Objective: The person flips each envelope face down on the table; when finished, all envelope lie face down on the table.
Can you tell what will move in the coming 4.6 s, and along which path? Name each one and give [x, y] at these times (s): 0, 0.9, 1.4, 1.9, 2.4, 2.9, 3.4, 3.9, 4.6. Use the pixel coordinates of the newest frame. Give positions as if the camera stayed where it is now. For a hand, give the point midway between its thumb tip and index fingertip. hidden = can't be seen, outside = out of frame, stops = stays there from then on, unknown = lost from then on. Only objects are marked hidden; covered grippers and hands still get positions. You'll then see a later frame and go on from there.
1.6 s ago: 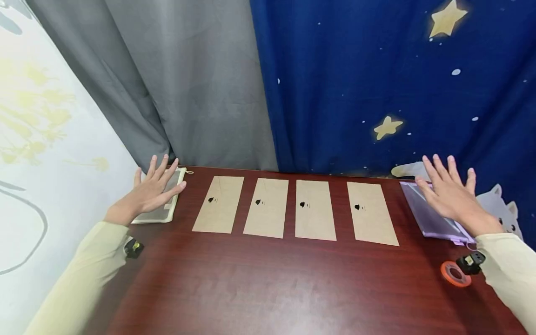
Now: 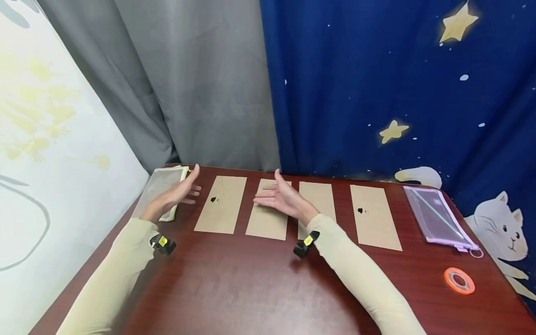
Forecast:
brown paper envelope: [222, 204] [222, 204] [222, 204] [225, 200] [223, 195] [222, 186] [220, 164] [219, 171] [225, 175]
left hand: [193, 170] [201, 182] [196, 187] [203, 192] [200, 184] [200, 172] [202, 168] [205, 164] [210, 182]
right hand: [265, 178] [248, 183] [242, 186] [236, 190] [236, 189] [224, 188] [204, 185] [217, 182] [228, 167]

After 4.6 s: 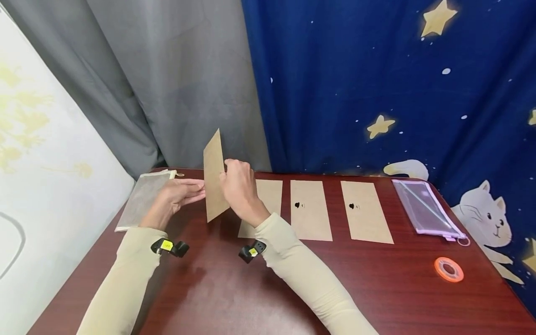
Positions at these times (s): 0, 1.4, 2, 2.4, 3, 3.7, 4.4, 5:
brown paper envelope: [214, 177] [208, 206] [214, 210] stops
brown paper envelope: [265, 207] [265, 207] [265, 207] [265, 207] [265, 207] [259, 196] [256, 170] [253, 170]
left hand: [199, 185] [187, 201] [188, 203] [225, 194] [237, 196] [235, 188] [240, 173] [243, 182]
right hand: [217, 169] [228, 199] [230, 199] [269, 195] [272, 205] [271, 195] [241, 187] [246, 183]

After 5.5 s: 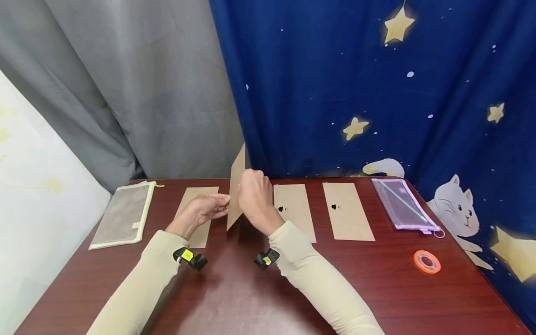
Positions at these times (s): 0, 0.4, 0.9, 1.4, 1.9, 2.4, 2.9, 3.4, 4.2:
brown paper envelope: [236, 187] [240, 186] [241, 200] [240, 213] stops
left hand: [225, 199] [218, 194] [217, 203] [219, 213] [220, 215] [255, 201] [269, 197] [268, 197] [271, 191]
right hand: [237, 185] [247, 180] [253, 194] [258, 206] [257, 208] [278, 198] [314, 202] [306, 207] [306, 201]

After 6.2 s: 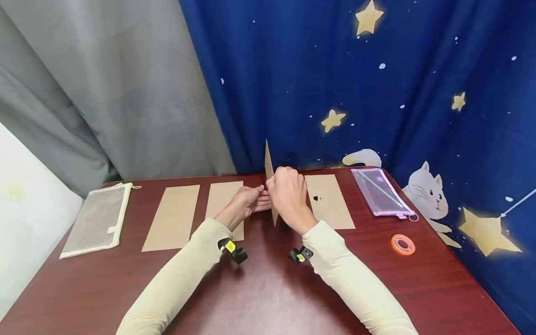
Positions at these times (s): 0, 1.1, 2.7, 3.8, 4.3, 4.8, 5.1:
brown paper envelope: [271, 179] [275, 197] [276, 205] stops
brown paper envelope: [330, 201] [330, 201] [330, 201] [329, 195] [331, 190] [323, 189] [314, 174]
left hand: [262, 190] [253, 200] [301, 196] [305, 191] [304, 183] [303, 180] [305, 175]
right hand: [271, 183] [286, 196] [348, 194] [341, 193] [344, 192] [336, 187] [315, 195]

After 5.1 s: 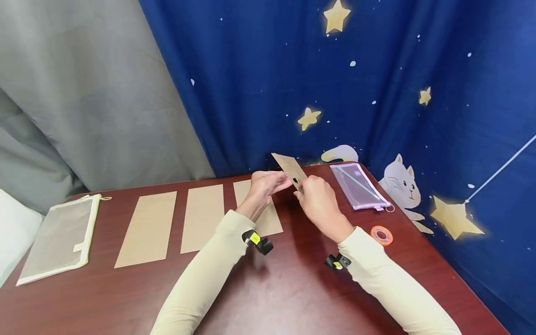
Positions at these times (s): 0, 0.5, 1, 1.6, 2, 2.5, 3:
brown paper envelope: [292, 173] [292, 175] [298, 176] [305, 183] [303, 193] [302, 198] [302, 200]
left hand: [283, 175] [278, 178] [284, 186] [282, 189] [282, 196] [275, 201] [276, 203]
right hand: [294, 194] [298, 181] [304, 172] [318, 178] [315, 191] [314, 198] [312, 195]

